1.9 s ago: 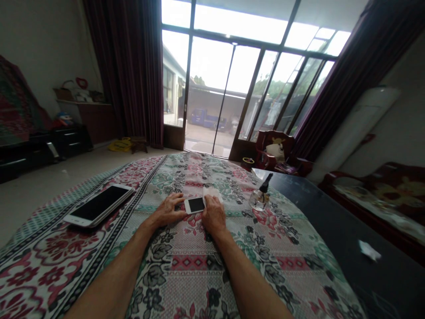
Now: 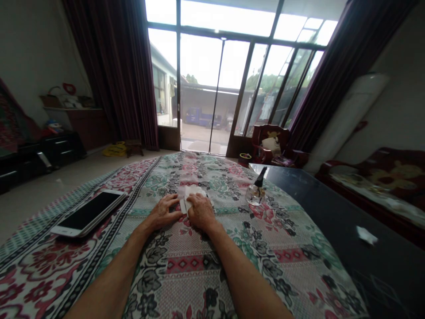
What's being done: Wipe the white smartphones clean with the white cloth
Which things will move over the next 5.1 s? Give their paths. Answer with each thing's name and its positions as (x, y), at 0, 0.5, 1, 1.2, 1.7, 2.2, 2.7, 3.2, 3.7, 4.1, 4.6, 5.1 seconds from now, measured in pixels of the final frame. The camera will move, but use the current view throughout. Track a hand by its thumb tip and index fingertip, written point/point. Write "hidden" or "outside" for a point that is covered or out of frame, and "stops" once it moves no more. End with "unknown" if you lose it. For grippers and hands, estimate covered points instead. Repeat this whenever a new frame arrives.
white cloth: (195, 193) (211, 189) (190, 193) (193, 192) (208, 189) (189, 192) (200, 190) (206, 189) (208, 191) (207, 193) (205, 190) (205, 190)
right hand: (192, 207)/(186, 202) (209, 200)/(203, 195) (185, 209)/(179, 203) (188, 207)/(183, 201) (204, 200)/(199, 195) (185, 208)/(179, 201) (198, 202)/(192, 199) (203, 201)/(197, 196) (204, 207)/(199, 198) (203, 209)/(198, 200) (203, 202)/(196, 198) (202, 204)/(196, 197)

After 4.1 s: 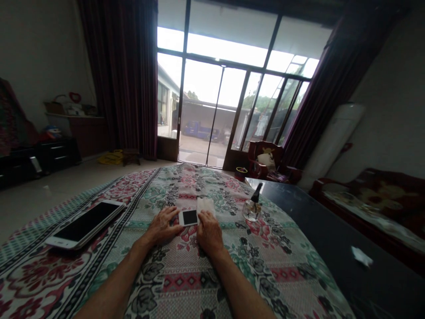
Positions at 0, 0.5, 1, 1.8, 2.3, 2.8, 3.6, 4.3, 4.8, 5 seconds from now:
white cloth: (206, 206) (203, 204) (204, 203) (202, 206) (189, 208) (198, 204) (194, 205) (192, 205) (209, 202) (205, 203)
right hand: (201, 223)/(197, 214) (201, 215)/(194, 211) (200, 217)/(195, 210) (201, 222)/(194, 220) (185, 222)/(180, 219) (194, 216)/(188, 214) (188, 218)/(184, 213) (186, 220)/(181, 214) (201, 212)/(197, 208) (197, 214)/(193, 210)

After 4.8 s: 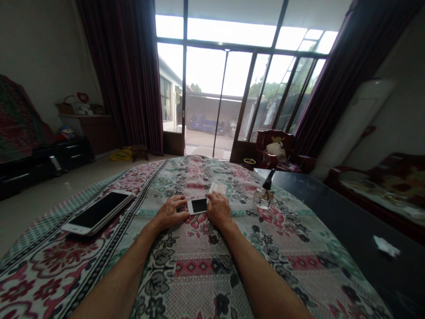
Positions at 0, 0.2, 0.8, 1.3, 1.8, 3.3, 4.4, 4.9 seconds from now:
white cloth: (218, 191) (213, 191) (198, 194) (210, 191) (217, 190) (206, 192) (218, 191) (198, 193)
right hand: (210, 200)/(206, 197) (205, 203)/(201, 199) (194, 211)/(187, 206) (203, 204)/(200, 203) (211, 202)/(208, 200) (200, 206)/(196, 205) (208, 203)/(207, 198) (190, 211)/(186, 201)

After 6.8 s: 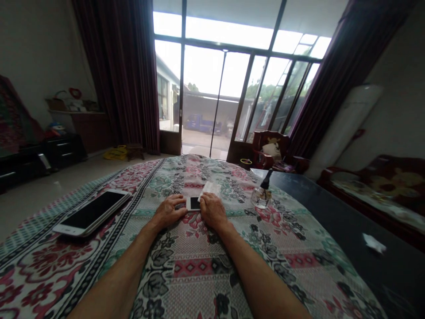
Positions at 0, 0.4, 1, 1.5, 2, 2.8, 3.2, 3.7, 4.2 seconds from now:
white cloth: (211, 190) (219, 190) (200, 192) (219, 189) (206, 191) (213, 191) (220, 191) (208, 192) (202, 192)
right hand: (201, 199)/(198, 201) (207, 199)/(205, 199) (187, 209)/(185, 201) (209, 198)/(206, 200) (196, 208)/(192, 205) (205, 205)/(200, 203) (212, 203)/(207, 201) (197, 210)/(193, 206) (194, 211)/(188, 207)

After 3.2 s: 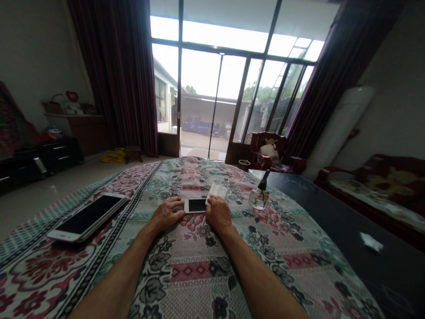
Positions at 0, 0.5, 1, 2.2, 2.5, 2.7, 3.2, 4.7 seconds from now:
white cloth: (218, 192) (205, 194) (199, 194) (203, 194) (197, 195) (195, 194) (215, 192) (209, 193)
right hand: (210, 205)/(205, 203) (195, 212)/(191, 208) (192, 213)/(186, 209) (194, 211)/(190, 211) (189, 213)/(183, 210) (186, 213)/(181, 211) (208, 205)/(205, 205) (201, 209)/(197, 205)

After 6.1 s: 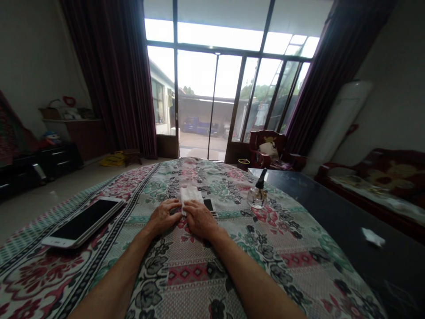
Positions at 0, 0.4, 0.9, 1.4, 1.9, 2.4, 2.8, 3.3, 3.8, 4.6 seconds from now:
small white smartphone: (198, 206) (194, 206) (195, 206) (195, 209) (192, 213) (193, 213) (189, 217) (192, 215) (193, 217) (197, 211)
white cloth: (191, 196) (206, 192) (208, 191) (210, 192) (204, 193) (202, 193) (193, 197) (196, 196) (197, 196) (206, 195)
left hand: (181, 212)/(184, 206) (180, 213)/(182, 203) (192, 215)/(190, 197) (195, 220)/(193, 202) (179, 215)/(186, 208) (175, 214)/(182, 206) (174, 214)/(183, 211) (172, 214)/(183, 211) (179, 216)/(186, 212) (188, 227)/(193, 206)
right hand: (187, 213)/(180, 212) (202, 205)/(198, 206) (208, 205)/(200, 202) (210, 204)/(204, 204) (207, 206)/(200, 206) (207, 206)/(199, 205) (199, 213)/(189, 211) (204, 210)/(193, 208) (206, 209)/(195, 209) (213, 208)/(203, 206)

